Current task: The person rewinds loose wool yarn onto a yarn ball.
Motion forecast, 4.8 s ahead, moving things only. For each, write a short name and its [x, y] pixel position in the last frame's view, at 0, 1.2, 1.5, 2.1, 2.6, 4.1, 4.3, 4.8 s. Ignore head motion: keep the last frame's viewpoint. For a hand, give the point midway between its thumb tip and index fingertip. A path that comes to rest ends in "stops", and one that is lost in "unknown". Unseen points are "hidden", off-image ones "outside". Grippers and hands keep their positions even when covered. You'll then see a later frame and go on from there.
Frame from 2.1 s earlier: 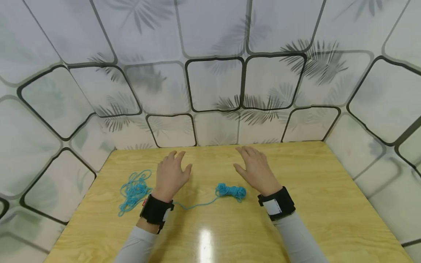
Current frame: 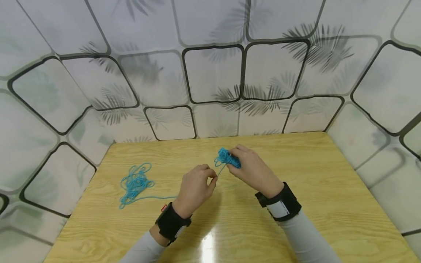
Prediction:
blue wound yarn ball: [229, 159] [220, 184] [220, 185] [222, 178] [225, 160] [219, 183] [220, 186] [223, 181]
left hand: [216, 179] [211, 170] [208, 165] [210, 166] [211, 170] [209, 173] [209, 172] [213, 172]
right hand: [227, 160] [218, 187] [220, 188] [223, 181] [224, 162] [216, 184] [217, 189] [223, 184]

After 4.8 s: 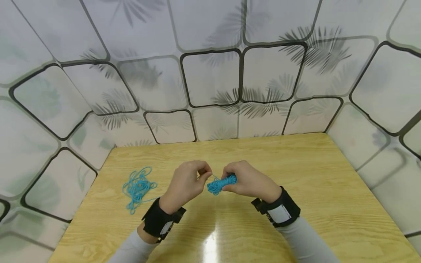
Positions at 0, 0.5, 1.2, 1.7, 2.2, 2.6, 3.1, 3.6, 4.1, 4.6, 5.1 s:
blue wound yarn ball: [222, 184] [224, 179] [225, 163] [226, 158] [221, 169] [219, 179] [217, 193] [219, 184] [223, 159] [230, 153] [218, 183]
loose tangle of blue yarn: [138, 188] [140, 188] [142, 189] [143, 187] [143, 187] [143, 187] [143, 187] [145, 187] [149, 188] stops
left hand: [212, 175] [215, 178] [217, 179] [218, 178] [215, 177] [213, 179] [213, 178] [211, 176] [219, 181] [218, 181] [211, 173]
right hand: [222, 187] [223, 182] [223, 165] [223, 159] [218, 171] [216, 181] [217, 196] [221, 188] [221, 161] [227, 157] [215, 182]

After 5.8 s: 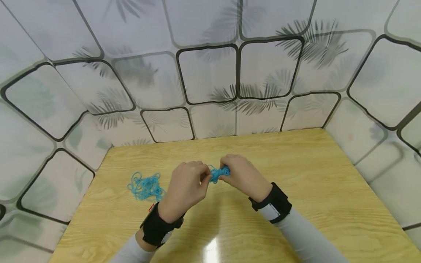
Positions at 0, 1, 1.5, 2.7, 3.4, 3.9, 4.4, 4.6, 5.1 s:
blue wound yarn ball: [220, 174] [221, 160] [217, 187] [219, 164] [217, 161] [211, 182] [216, 189] [217, 187] [218, 184]
right hand: [220, 177] [219, 158] [217, 186] [218, 166] [216, 161] [212, 178] [215, 189] [216, 187] [218, 184]

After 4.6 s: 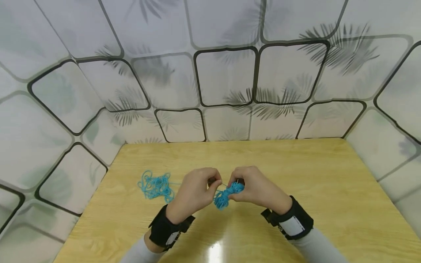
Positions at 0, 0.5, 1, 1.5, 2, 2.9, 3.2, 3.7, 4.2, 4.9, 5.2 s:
blue wound yarn ball: [229, 194] [230, 190] [231, 173] [231, 167] [225, 197] [229, 190] [232, 177] [232, 164] [228, 171] [225, 196] [227, 192]
right hand: [228, 193] [230, 190] [232, 174] [232, 165] [226, 194] [230, 189] [230, 178] [233, 163] [229, 169] [224, 194] [226, 190]

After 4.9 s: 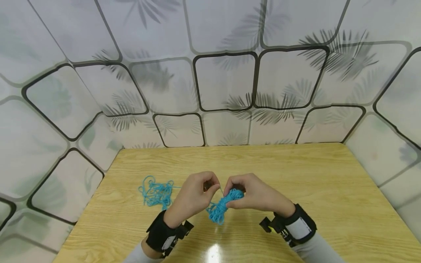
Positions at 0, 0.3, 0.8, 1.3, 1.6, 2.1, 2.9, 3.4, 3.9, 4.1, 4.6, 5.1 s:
blue wound yarn ball: [226, 203] [227, 199] [232, 181] [231, 168] [228, 176] [225, 198] [230, 200] [234, 187] [233, 170] [232, 170] [226, 187] [227, 199]
loose tangle of blue yarn: [158, 194] [160, 194] [169, 196] [174, 198] [174, 198] [173, 195] [175, 195] [178, 198] stops
left hand: [220, 188] [221, 191] [222, 192] [229, 197] [225, 190] [221, 185] [223, 190] [222, 192] [225, 196] [225, 196] [223, 194] [222, 191]
right hand: [225, 200] [226, 196] [232, 180] [233, 166] [231, 173] [226, 195] [231, 199] [236, 186] [235, 170] [234, 169] [227, 185] [228, 196]

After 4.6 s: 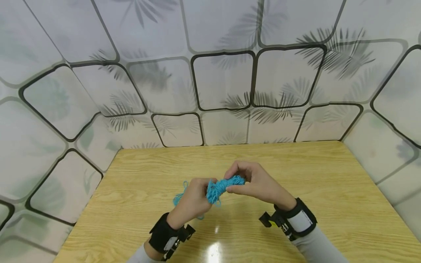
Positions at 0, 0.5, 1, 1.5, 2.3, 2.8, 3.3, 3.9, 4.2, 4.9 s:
blue wound yarn ball: [224, 186] [226, 198] [228, 198] [232, 181] [230, 167] [225, 179] [225, 198] [227, 198] [228, 193] [231, 171]
loose tangle of blue yarn: [180, 198] [178, 199] [177, 199] [191, 203] [215, 210] [207, 214] [197, 216] [201, 216] [207, 214] [212, 214]
right hand: [226, 184] [226, 195] [229, 197] [233, 182] [230, 166] [226, 175] [225, 194] [226, 197] [228, 191] [232, 170]

